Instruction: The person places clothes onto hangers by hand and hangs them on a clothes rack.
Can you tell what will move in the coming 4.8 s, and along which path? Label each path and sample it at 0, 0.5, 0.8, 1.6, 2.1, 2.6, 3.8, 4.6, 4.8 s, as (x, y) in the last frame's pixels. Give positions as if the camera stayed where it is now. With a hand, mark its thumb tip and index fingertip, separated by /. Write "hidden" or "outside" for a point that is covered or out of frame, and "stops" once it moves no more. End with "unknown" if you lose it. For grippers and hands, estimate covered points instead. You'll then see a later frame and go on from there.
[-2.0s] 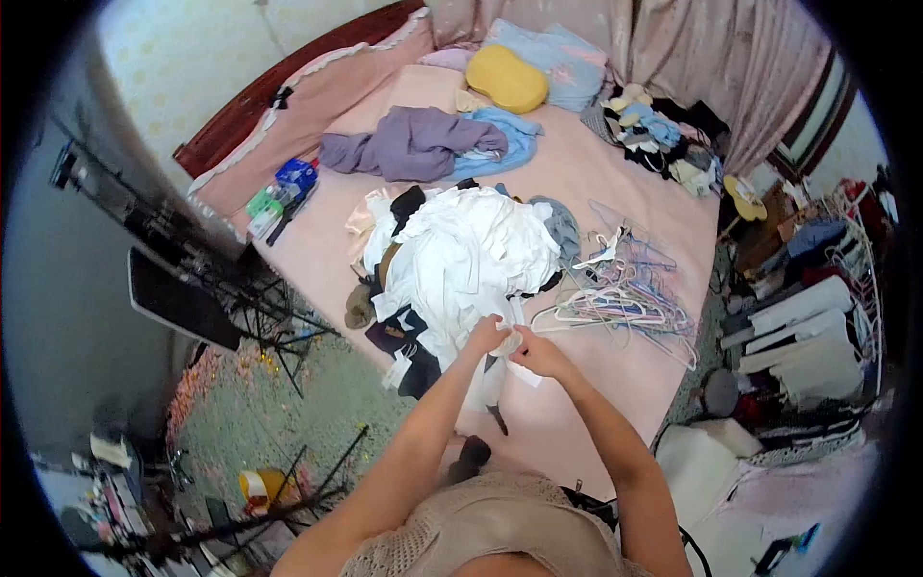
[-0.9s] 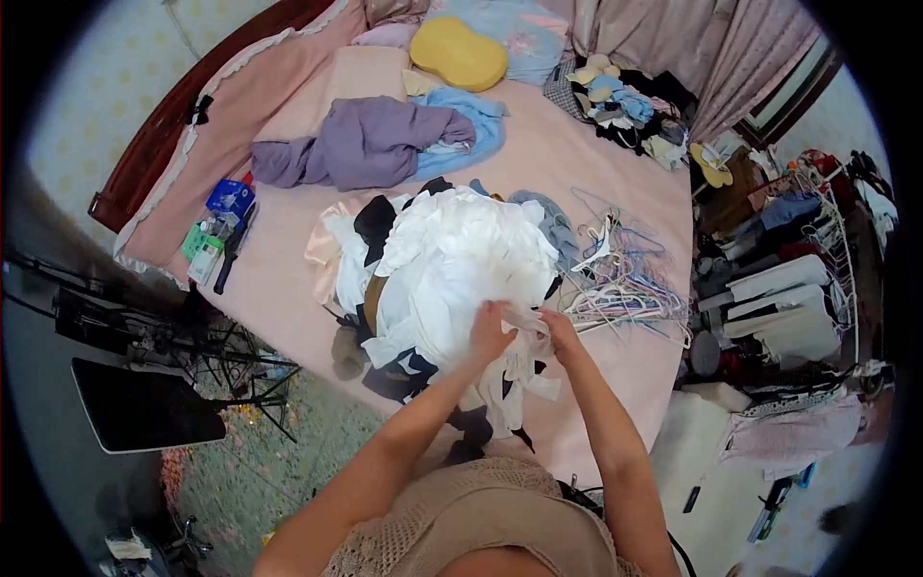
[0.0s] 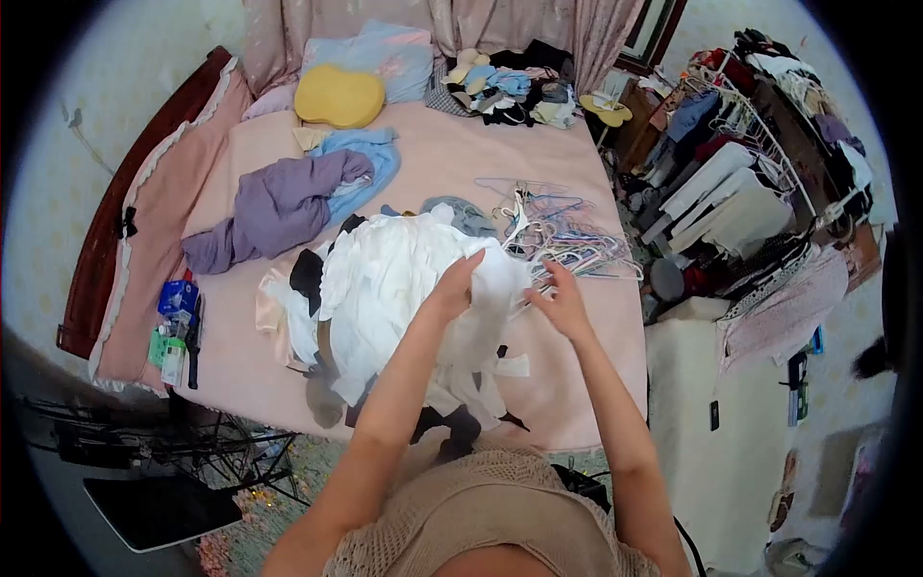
sheer white shirt: (490, 300) (516, 281) (537, 293) (528, 348) (527, 315) (533, 320) (523, 338) (535, 314) (553, 314)
thin pale pink hanger: hidden hidden hidden hidden hidden (547, 284) (584, 292) (619, 262) (638, 254)
left hand: (482, 258)/(492, 259) (493, 251)/(492, 234) (480, 225)/(474, 222) (512, 325)/(506, 319) (517, 285)/(510, 294) (516, 297)/(511, 308) (497, 284)/(496, 290) (546, 244)/(549, 250) (569, 241)/(573, 244)
right hand: (528, 293)/(553, 258) (557, 266)/(553, 263) (586, 254)/(588, 257) (551, 314)/(544, 316) (559, 289)/(560, 290) (578, 279)/(573, 286) (646, 294)/(635, 303) (696, 279)/(683, 286) (685, 287)/(667, 282)

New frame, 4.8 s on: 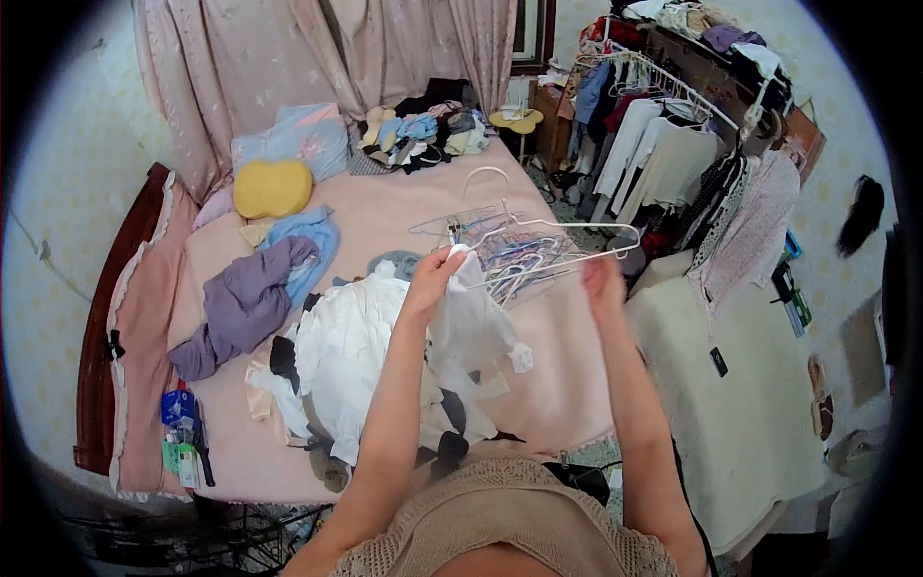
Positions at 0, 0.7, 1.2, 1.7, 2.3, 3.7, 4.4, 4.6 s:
sheer white shirt: (473, 325) (478, 308) (512, 297) (490, 288) (499, 294) (505, 285) (504, 296) (500, 295)
thin pale pink hanger: (534, 242) (524, 245) (510, 256) (494, 253) (502, 245) (498, 242) (496, 246) (495, 250)
left hand: (463, 256)/(471, 257) (448, 250)/(452, 245) (440, 260)/(443, 253) (444, 258)/(447, 254) (405, 241)/(406, 232) (428, 251)/(428, 242) (439, 260)/(436, 251) (444, 259)/(441, 249)
right hand: (611, 254)/(592, 256) (550, 296)/(555, 291) (585, 262)/(577, 262) (545, 263)/(552, 246) (564, 242)/(570, 240) (590, 238)/(587, 241) (582, 235)/(580, 232) (558, 246)/(561, 238)

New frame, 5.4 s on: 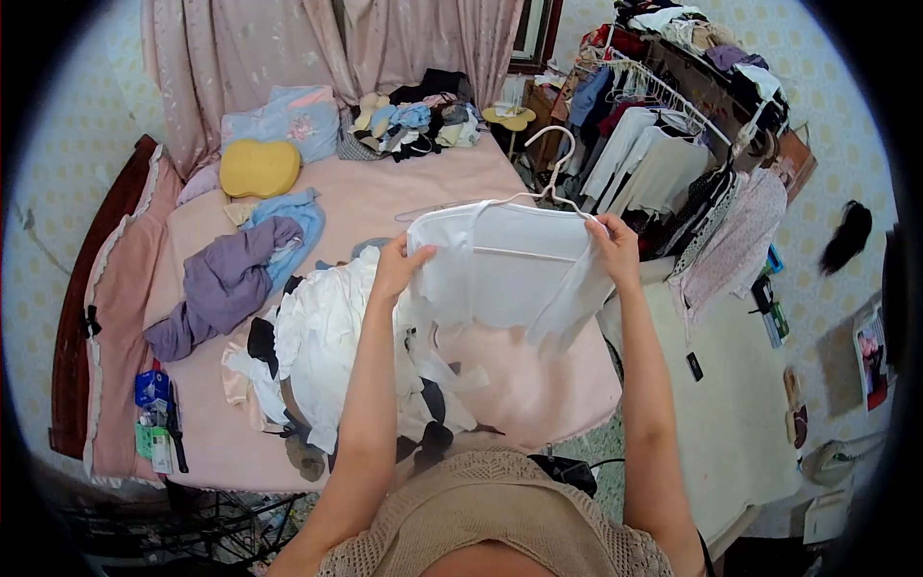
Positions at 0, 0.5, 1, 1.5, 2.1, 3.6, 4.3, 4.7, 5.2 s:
sheer white shirt: (508, 271) (536, 304) (584, 376) (562, 366) (549, 360) (557, 356) stops
thin pale pink hanger: (526, 224) (559, 267) (609, 343) (575, 324) (556, 313) hidden hidden hidden hidden
cream white top: hidden hidden hidden hidden (417, 352) (435, 378) (445, 369) (454, 322) (479, 317)
left hand: (433, 247)/(431, 241) (479, 282)/(480, 278) (537, 367)/(539, 372) (520, 349)/(520, 347) (514, 329)/(511, 324) (383, 359)/(377, 350) (415, 359)/(424, 370) (423, 299)/(447, 293) (437, 284)/(454, 280)
right hand: (589, 223)/(592, 224) (621, 282)/(624, 288) (663, 343)/(662, 351) (605, 328)/(608, 335) (588, 303)/(592, 306) (497, 378)/(500, 374) (454, 349)/(450, 346) (465, 388)/(465, 386) (528, 297)/(527, 296)

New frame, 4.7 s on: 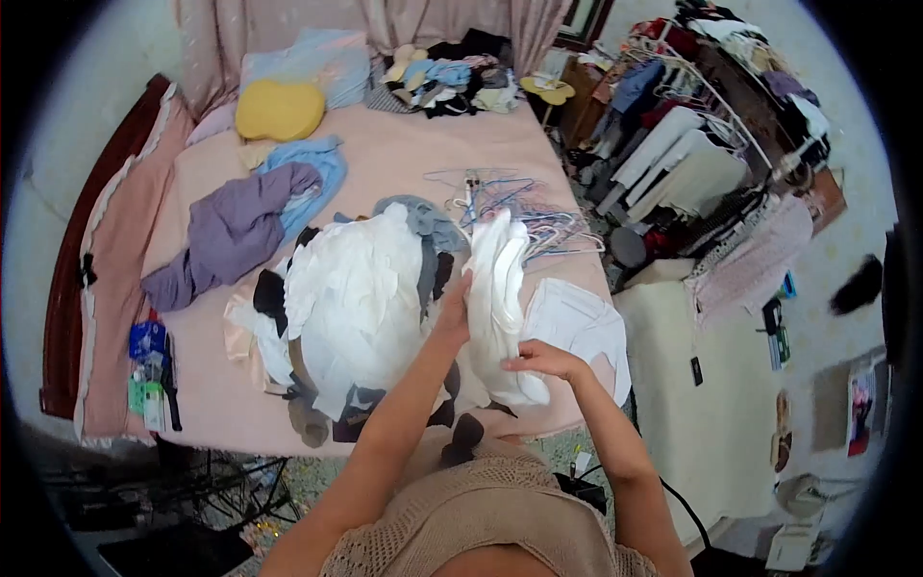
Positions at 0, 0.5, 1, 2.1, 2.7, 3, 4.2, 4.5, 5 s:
cream white top: (498, 303) (525, 301) (563, 324) (525, 285) (520, 321) (501, 321) (493, 301) (489, 304) (479, 303)
left hand: (470, 274)/(494, 271) (487, 261)/(504, 258) (576, 314)/(577, 266) (491, 214)/(513, 209) (529, 242)/(526, 249) (478, 245)/(478, 258) (464, 277)/(469, 286) (461, 283)/(469, 297) (452, 288)/(463, 299)
right hand: (505, 375)/(501, 370) (584, 290)/(577, 287) (610, 263)/(607, 241) (567, 291)/(558, 283) (557, 305)/(561, 301) (560, 318)/(559, 320) (510, 270)/(508, 276) (475, 267)/(473, 260) (461, 263)/(461, 261)

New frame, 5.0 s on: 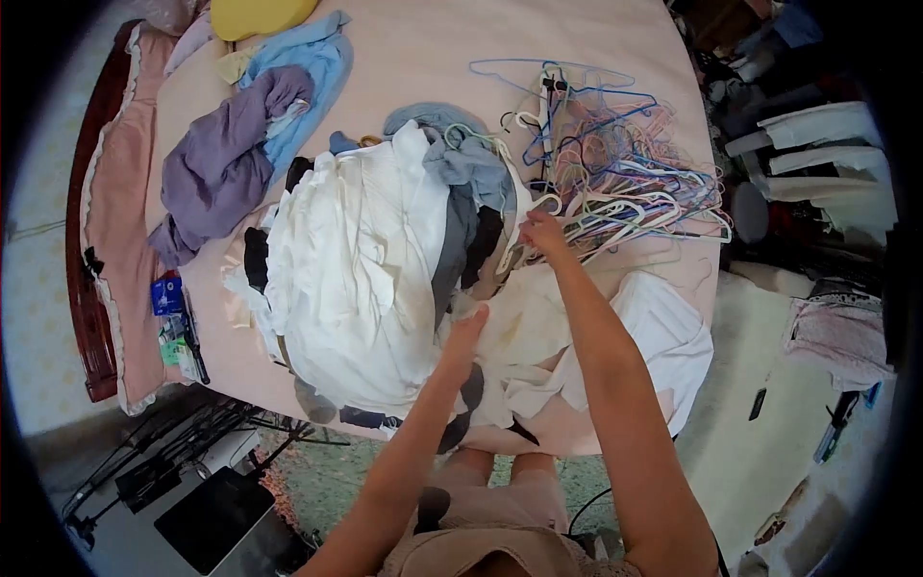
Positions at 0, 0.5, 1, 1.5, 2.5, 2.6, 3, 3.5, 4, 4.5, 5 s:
cream white top: (519, 332) (512, 336) (512, 344) (519, 384) (528, 528) (527, 533) outside (480, 555) (492, 567) (503, 574) outside
thick white plastic hanger: (521, 202) (523, 192) (528, 220) (557, 259) (707, 524) (715, 538) outside outside (571, 574) outside outside
left hand: (481, 306)/(498, 318) (476, 317)/(491, 327) (479, 316)/(492, 329) (497, 366)/(505, 362) (534, 515)/(576, 491) (534, 523)/(576, 499) outside outside (472, 576)/(479, 550) (429, 574)/(453, 538) (431, 569)/(444, 544)
right hand: (516, 225)/(520, 216) (505, 226)/(516, 204) (518, 233)/(539, 223) (551, 267)/(544, 260) (651, 522)/(663, 514) (668, 539)/(679, 528) outside/(554, 562) (521, 537)/(550, 497) outside/(652, 559) outside/(664, 574) outside/(695, 573)

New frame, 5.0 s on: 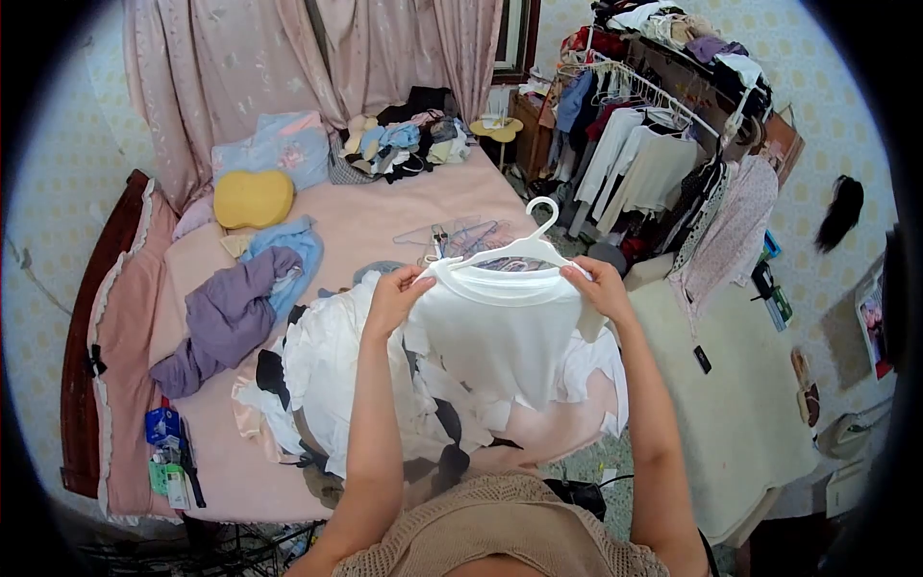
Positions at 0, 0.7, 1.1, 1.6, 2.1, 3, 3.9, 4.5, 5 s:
cream white top: (493, 332) (495, 334) (487, 332) (486, 328) (483, 335) (484, 337) (507, 334) (593, 383) (571, 373)
thick white plastic hanger: (516, 250) (505, 261) (489, 251) (489, 257) (498, 253) (496, 258) (519, 267) (618, 330) (575, 328)
left hand: (434, 282)/(435, 275) (455, 284)/(453, 281) (433, 273)/(433, 274) (431, 279)/(431, 279) (428, 276)/(430, 272) (444, 281)/(443, 278) (469, 291)/(468, 287) (578, 362)/(579, 364) (544, 335)/(544, 331)
right hand: (565, 271)/(565, 269) (553, 278)/(553, 277) (571, 282)/(571, 276) (571, 273)/(577, 265) (548, 273)/(546, 272) (545, 276)/(547, 274) (565, 283)/(571, 278) (649, 342)/(648, 347) (601, 330)/(604, 334)

